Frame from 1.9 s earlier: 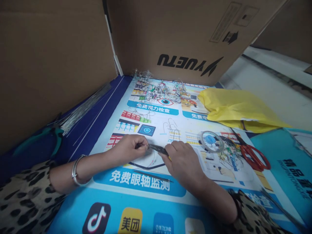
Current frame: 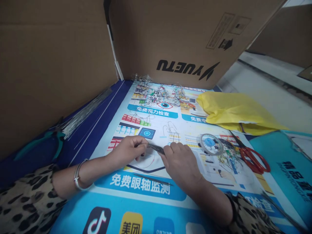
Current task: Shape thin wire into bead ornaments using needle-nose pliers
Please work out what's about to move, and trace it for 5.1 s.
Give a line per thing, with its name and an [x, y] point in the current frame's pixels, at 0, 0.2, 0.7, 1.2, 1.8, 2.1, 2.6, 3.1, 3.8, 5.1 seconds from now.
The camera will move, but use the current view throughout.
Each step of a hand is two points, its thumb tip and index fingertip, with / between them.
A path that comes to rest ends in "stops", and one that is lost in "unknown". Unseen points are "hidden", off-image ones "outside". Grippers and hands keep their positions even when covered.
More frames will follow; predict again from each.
yellow-handled needle-nose pliers: [160, 150] [160, 150] [159, 150] [169, 149] [159, 137] [159, 139] [158, 140] [155, 141] [159, 139] [159, 139]
left hand: [147, 148]/[145, 152] [147, 147]/[145, 151] [147, 147]/[145, 151] [149, 149]/[147, 154] [151, 148]/[151, 149] [149, 143]/[148, 144] [148, 142]/[147, 146] [148, 141]/[147, 147] [148, 140]/[148, 143] [148, 141]/[146, 143]
right hand: [162, 153]/[166, 154] [162, 154]/[165, 154] [165, 153]/[165, 153] [162, 152]/[165, 153] [154, 144]/[154, 144] [153, 143]/[154, 143] [153, 144]/[150, 142] [152, 145]/[150, 145] [154, 144]/[153, 144] [153, 145]/[152, 142]

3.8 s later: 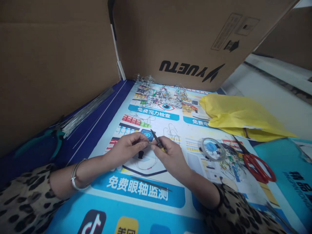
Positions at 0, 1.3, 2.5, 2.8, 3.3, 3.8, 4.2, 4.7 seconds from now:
left hand: [147, 143]/[147, 146] [147, 143]/[146, 146] [141, 145]/[147, 150] [140, 147]/[148, 150] [143, 153]/[152, 155] [144, 152]/[148, 154] [145, 147]/[148, 147] [145, 145]/[149, 145]

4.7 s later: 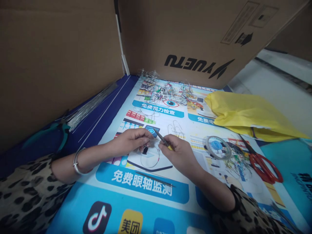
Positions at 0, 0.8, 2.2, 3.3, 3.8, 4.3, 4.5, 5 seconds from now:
yellow-handled needle-nose pliers: [165, 142] [177, 137] [195, 137] [198, 134] [174, 141] [173, 144] [171, 148] [170, 151]
thin bent silver wire piece: [155, 146] [155, 145] [152, 142] [152, 141] [159, 139] [156, 140] stops
left hand: [150, 140]/[154, 141] [150, 144]/[152, 142] [146, 135]/[148, 129] [147, 135]/[148, 131] [163, 140]/[166, 138] [156, 131]/[159, 140] [154, 130]/[157, 138] [157, 133]/[157, 141]
right hand: [162, 145]/[161, 146] [171, 139]/[173, 139] [195, 139]/[200, 140] [196, 137]/[201, 138] [175, 145]/[179, 144] [174, 148]/[175, 143] [176, 149]/[174, 143] [177, 150]/[172, 145]

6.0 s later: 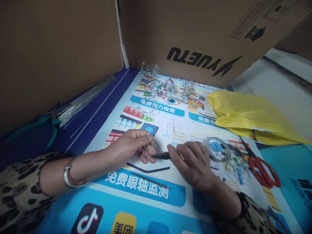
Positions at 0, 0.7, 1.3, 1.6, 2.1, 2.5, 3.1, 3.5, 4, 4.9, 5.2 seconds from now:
right hand: [174, 154]/[169, 149] [170, 155]/[167, 149] [167, 159]/[166, 149] [165, 160]/[166, 152] [168, 157]/[166, 149] [171, 156]/[167, 149] [167, 157]/[167, 153] [165, 158]/[167, 157] [163, 160]/[167, 161] [162, 161]/[165, 161] [163, 158]/[165, 159]

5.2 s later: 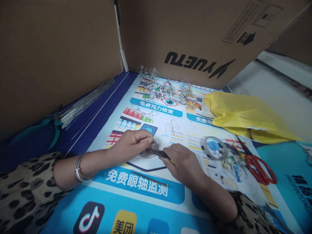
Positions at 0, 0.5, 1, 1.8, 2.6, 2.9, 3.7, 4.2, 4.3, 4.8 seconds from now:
left hand: [152, 139]/[153, 148] [151, 135]/[153, 141] [152, 137]/[150, 146] [152, 138]/[149, 147] [152, 139]/[149, 147] [151, 139]/[149, 148] [151, 139]/[149, 148] [151, 139]/[150, 149] [151, 139]/[150, 149] [151, 140]/[148, 150]
right hand: [162, 157]/[164, 158] [166, 155]/[165, 151] [168, 155]/[163, 150] [167, 156]/[162, 151] [166, 156]/[162, 151] [166, 155]/[162, 151] [165, 156]/[163, 151] [162, 157]/[162, 153] stops

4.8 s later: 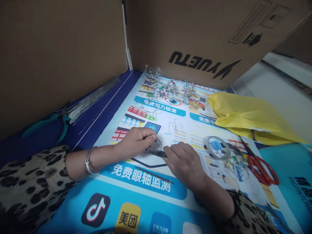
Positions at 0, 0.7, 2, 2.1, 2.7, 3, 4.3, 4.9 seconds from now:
yellow-handled needle-nose pliers: [162, 154] [162, 155] [164, 157] [165, 157] [165, 157] [165, 157] [171, 148] [173, 146]
left hand: [155, 137]/[152, 146] [155, 139]/[154, 147] [158, 141]/[157, 149] [158, 141]/[157, 149] [158, 141]/[157, 149] [158, 141]/[158, 149] [157, 138]/[160, 140] [159, 138]/[157, 143]
right hand: [164, 155]/[164, 151] [162, 158]/[166, 159] [162, 160]/[166, 162] [162, 160]/[166, 162] [163, 159]/[169, 164] [163, 159]/[168, 164] [169, 151]/[171, 153] [169, 148]/[173, 152]

